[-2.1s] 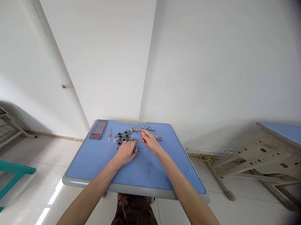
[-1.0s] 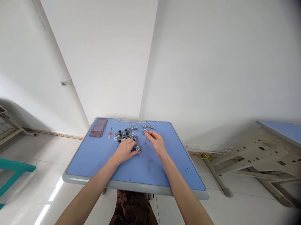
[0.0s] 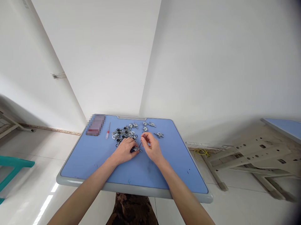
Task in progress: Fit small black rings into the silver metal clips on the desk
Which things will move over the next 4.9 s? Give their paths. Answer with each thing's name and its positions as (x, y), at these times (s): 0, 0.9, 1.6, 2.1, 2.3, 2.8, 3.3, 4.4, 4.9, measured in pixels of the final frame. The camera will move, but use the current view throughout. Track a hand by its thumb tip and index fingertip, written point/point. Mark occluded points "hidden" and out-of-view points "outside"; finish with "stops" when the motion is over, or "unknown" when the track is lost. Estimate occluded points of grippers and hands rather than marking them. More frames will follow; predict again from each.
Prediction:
right hand: (142, 138)/(142, 138) (140, 140)/(139, 139) (143, 139)/(139, 134) (140, 140)/(138, 136) (141, 138)/(139, 134) (142, 138)/(137, 134) (142, 137)/(138, 132) stops

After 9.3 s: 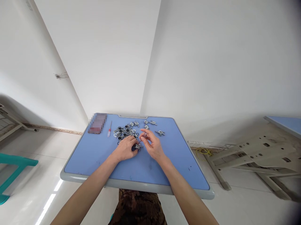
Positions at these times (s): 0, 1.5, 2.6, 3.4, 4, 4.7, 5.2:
right hand: (142, 137)/(140, 130) (139, 140)/(134, 134) (139, 141)/(134, 134) (141, 139)/(134, 134) (142, 137)/(136, 131) stops

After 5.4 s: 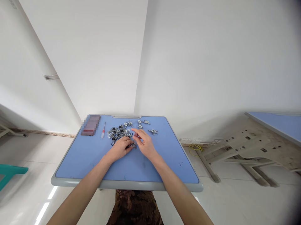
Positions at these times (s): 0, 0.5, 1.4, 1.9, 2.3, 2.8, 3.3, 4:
small red-handled screwdriver: (135, 136) (135, 135) (135, 135) (135, 135) (136, 135) (136, 135) (140, 135) (139, 141)
right hand: (135, 136)/(130, 130) (136, 136)/(131, 129) (135, 137)/(131, 131) (135, 136)/(132, 129) (136, 136)/(132, 129) (135, 137)/(132, 128) (141, 133)/(138, 129) (136, 143)/(135, 144)

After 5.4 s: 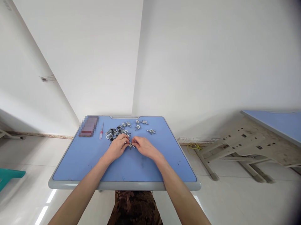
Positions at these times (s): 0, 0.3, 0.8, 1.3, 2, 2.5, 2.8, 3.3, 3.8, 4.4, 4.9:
left hand: (128, 143)/(129, 145) (127, 141)/(128, 143) (124, 140)/(127, 140) (126, 140)/(129, 140) (133, 147)/(133, 144) (130, 143)/(132, 141) (128, 142)/(130, 140) (127, 144)/(131, 141) (130, 147)/(132, 147) stops
right hand: (135, 143)/(133, 145) (135, 142)/(133, 144) (132, 138)/(131, 140) (131, 139)/(129, 141) (136, 147)/(134, 146) (137, 145)/(136, 147) (139, 145)/(138, 146) (139, 145)/(138, 146) (137, 147)/(136, 148) stops

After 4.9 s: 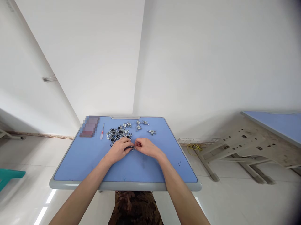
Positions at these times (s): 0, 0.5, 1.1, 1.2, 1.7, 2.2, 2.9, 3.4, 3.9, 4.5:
small red-handled screwdriver: (138, 144) (138, 144) (138, 144) (138, 144) (137, 144) (137, 144) (138, 144) (138, 144) (138, 144) (142, 138)
silver metal clip: (131, 148) (131, 147) (130, 146) (130, 146) (130, 145) (129, 145) (130, 145) (132, 147) (131, 147) (132, 141)
small black ring: hidden hidden (126, 148) (126, 147) (121, 140) (126, 144) (127, 145) (129, 146) (131, 146) (133, 140)
left hand: (130, 147)/(134, 146) (131, 147)/(133, 146) (130, 147)/(133, 146) (130, 147)/(132, 146) (126, 141)/(127, 139) (126, 143)/(128, 142) (124, 142)/(130, 142) (129, 145)/(129, 147) (127, 141)/(127, 144) (127, 141)/(128, 143)

